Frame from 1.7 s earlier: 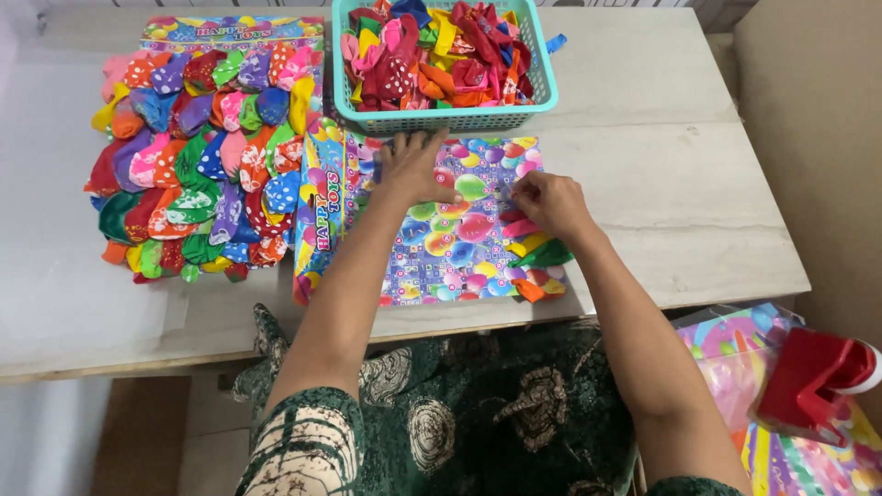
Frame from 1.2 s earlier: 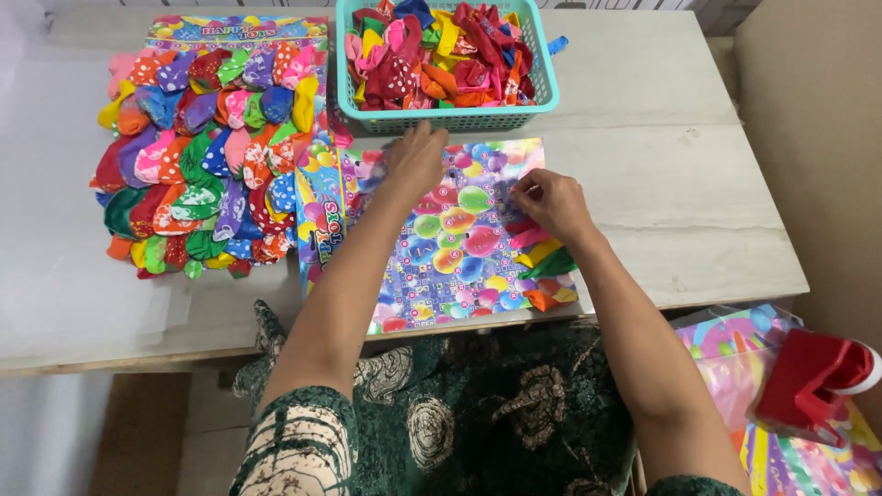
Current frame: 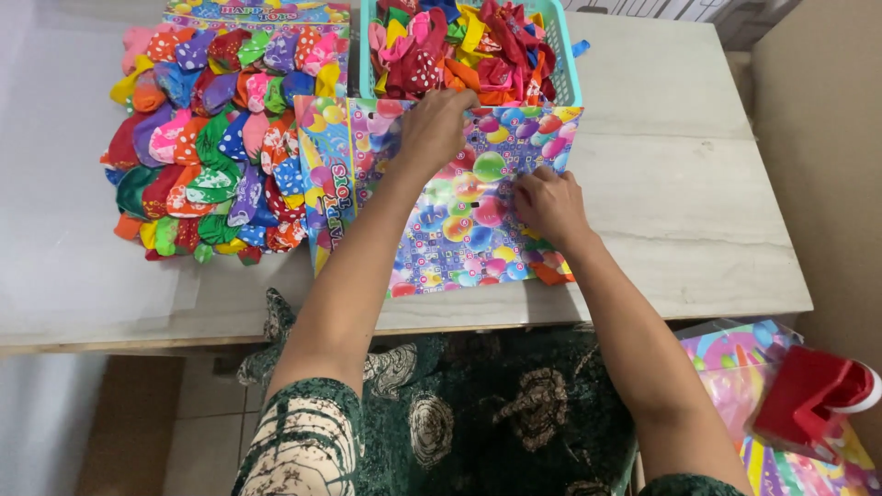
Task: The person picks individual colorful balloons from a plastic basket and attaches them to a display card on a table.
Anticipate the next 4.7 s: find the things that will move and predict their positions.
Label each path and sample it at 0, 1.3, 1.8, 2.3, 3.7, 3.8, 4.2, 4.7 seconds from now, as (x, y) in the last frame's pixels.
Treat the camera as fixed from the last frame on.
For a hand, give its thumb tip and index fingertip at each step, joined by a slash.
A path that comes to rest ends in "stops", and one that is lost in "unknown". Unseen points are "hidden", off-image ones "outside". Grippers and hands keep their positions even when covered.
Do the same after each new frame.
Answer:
light pink balloon: hidden hidden (523, 208) (535, 204) (556, 190) stops
left hand: (465, 126)/(476, 109) (475, 134)/(485, 125) (474, 134)/(484, 123) (474, 137)/(485, 128) (443, 86)/(458, 54) (435, 87)/(454, 54) (437, 85)/(448, 53) (505, 94)/(482, 50)
right hand: (517, 189)/(521, 191) (511, 190)/(516, 181) (517, 195)/(514, 188) (528, 216)/(519, 188) (556, 84)/(542, 79) (546, 78)/(533, 73) (500, 83)/(494, 52) (535, 75)/(537, 73)

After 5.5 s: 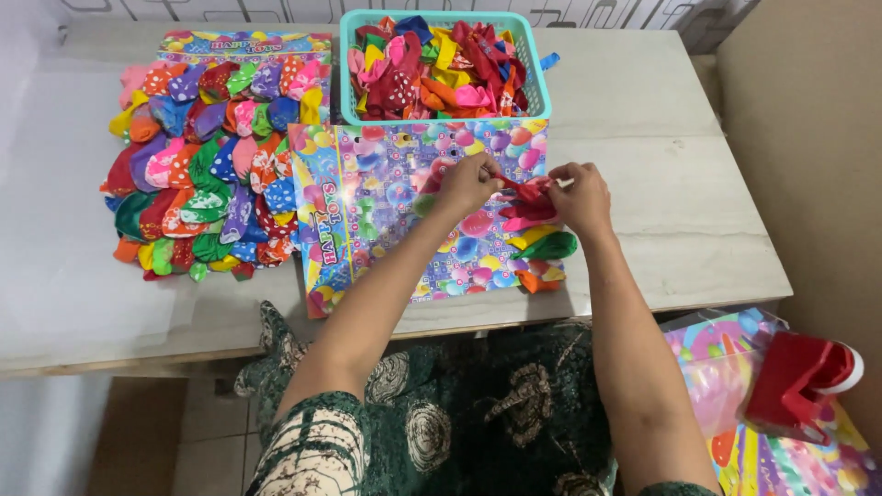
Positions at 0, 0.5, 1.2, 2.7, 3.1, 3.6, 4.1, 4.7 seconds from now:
dark red balloon: (531, 190) (528, 173) (518, 182) hidden hidden hidden (525, 179) (504, 179)
left hand: (503, 187)/(499, 176) (481, 159)/(481, 125) (454, 150)/(459, 123) (466, 141)/(470, 138) (468, 143)/(472, 138) (468, 143)/(471, 141) (464, 139)/(467, 133) (404, 116)/(414, 83)
right hand: (552, 186)/(553, 177) (526, 185)/(522, 175) (512, 183)/(506, 175) (498, 188)/(502, 186) (496, 192)/(496, 187) (503, 189)/(498, 181) (531, 188)/(524, 172) (538, 141)/(525, 133)

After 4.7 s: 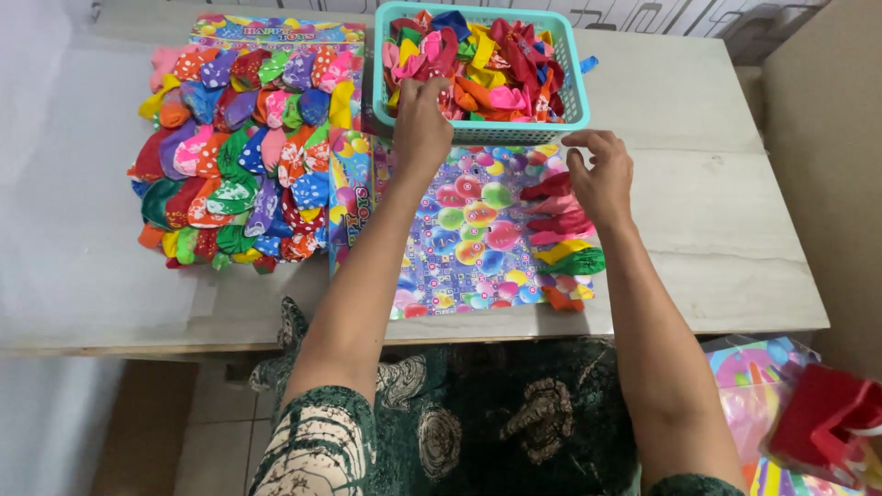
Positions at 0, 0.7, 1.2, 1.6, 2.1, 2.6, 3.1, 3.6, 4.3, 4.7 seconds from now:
orange balloon: (473, 91) (472, 87) (521, 92) (543, 163) (536, 168) (543, 185) (556, 184) (563, 184) (593, 185) (590, 185)
left hand: (436, 116)/(449, 84) (433, 107)/(445, 82) (525, 134)/(497, 83) (522, 177)/(520, 169) (524, 170)/(534, 160) (490, 184)/(489, 145) (485, 177)/(486, 155) (509, 162)/(510, 149) stops
right hand: (575, 151)/(561, 142) (486, 93)/(489, 91) (537, 91)/(548, 91) (584, 155)/(585, 143) (540, 178)/(539, 163) (544, 200)/(542, 174) (553, 168)/(554, 164) (548, 184)/(546, 177) (537, 188)/(539, 183) (536, 189)/(537, 183)

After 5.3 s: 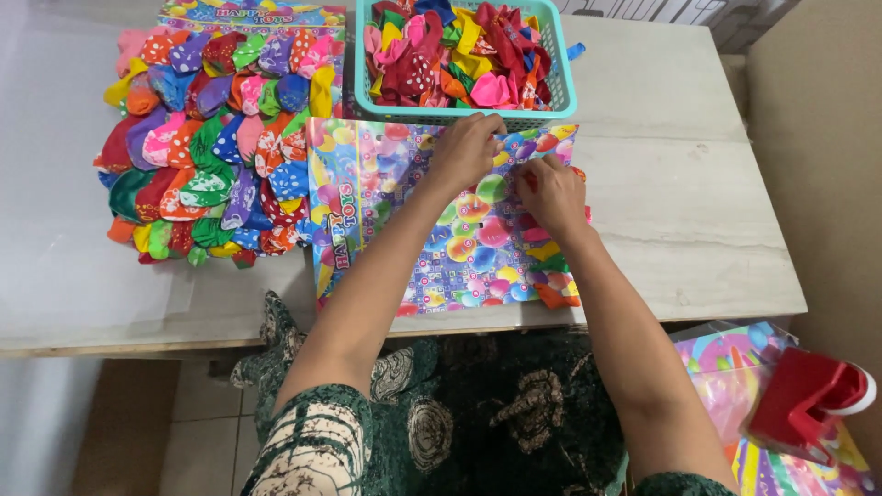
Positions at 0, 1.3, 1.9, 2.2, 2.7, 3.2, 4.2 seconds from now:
orange balloon: (576, 175) (535, 169) stops
green balloon: hidden hidden (458, 76) (468, 76) (524, 80) (539, 182) (537, 173)
left hand: (501, 145)/(502, 138) (457, 114)/(469, 96) (412, 89)/(426, 69) (417, 86)/(428, 70) (505, 107)/(497, 70) (519, 177)/(513, 170) (502, 154)/(496, 144)
right hand: (521, 180)/(522, 173) (566, 154)/(561, 142) (475, 67)/(469, 64) (465, 90)/(457, 61) (525, 73)/(548, 79) (564, 168)/(566, 159) (520, 170)/(521, 162)

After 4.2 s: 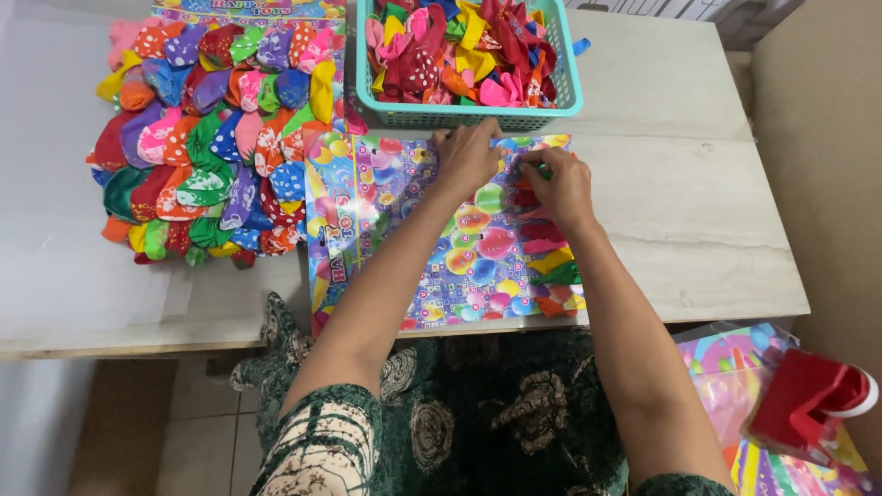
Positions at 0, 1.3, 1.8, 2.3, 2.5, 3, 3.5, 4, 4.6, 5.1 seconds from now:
green balloon: (539, 171) (538, 176) (531, 181) (524, 190) (532, 186) (554, 163) stops
left hand: (503, 151)/(498, 141) (510, 147)/(507, 140) (507, 150)/(504, 144) (503, 147)/(503, 137) (498, 151)/(501, 131) (487, 157)/(509, 138) (451, 92)/(462, 54) (453, 90)/(465, 67) (486, 75)/(487, 76) (519, 4)/(524, 10)
right hand: (522, 168)/(523, 160) (520, 173)/(520, 165) (520, 175)/(521, 165) (517, 187)/(524, 166) (542, 182)/(534, 165) (589, 151)/(584, 136) (521, 72)/(517, 63) (540, 59)/(521, 52) (553, 68)/(542, 63) (529, 63)/(549, 12)

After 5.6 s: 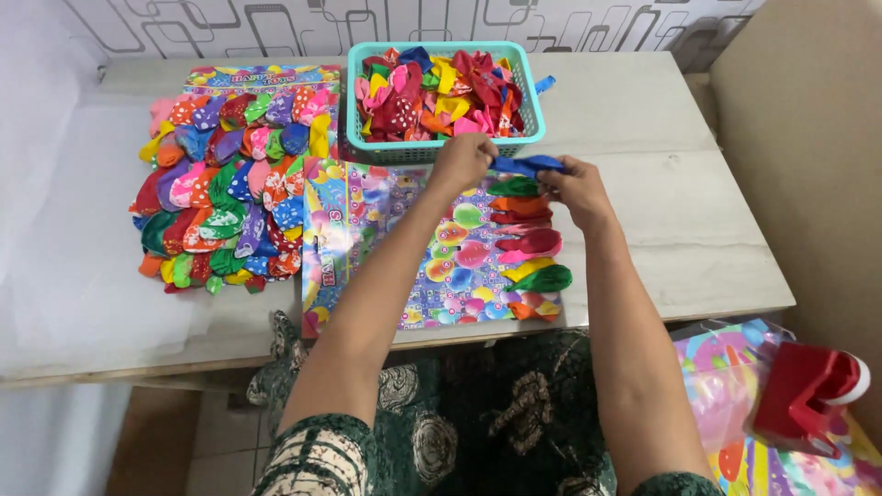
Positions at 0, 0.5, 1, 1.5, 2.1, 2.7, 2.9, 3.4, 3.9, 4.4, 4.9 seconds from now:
dark blue balloon: (528, 165) (521, 181) (509, 176) (506, 198) (499, 218) (499, 215) (500, 213) (498, 212) (501, 207) (517, 176) (517, 176)
left hand: (491, 161)/(500, 158) (480, 180)/(482, 161) (482, 171)/(479, 158) (481, 170)/(481, 166) (482, 168)/(482, 165) (485, 168)/(484, 164) (487, 166)/(487, 162) (488, 166)/(489, 162) (486, 162)/(489, 158) (477, 184)/(481, 151) (468, 251)/(471, 195)
right hand: (539, 177)/(541, 169) (521, 189)/(519, 178) (504, 175)/(505, 159) (502, 178)/(502, 171) (503, 174)/(503, 171) (501, 175)/(502, 169) (505, 170)/(504, 168) (507, 175)/(503, 171) (503, 198)/(513, 170) (557, 165)/(553, 152) (507, 227)/(526, 188)

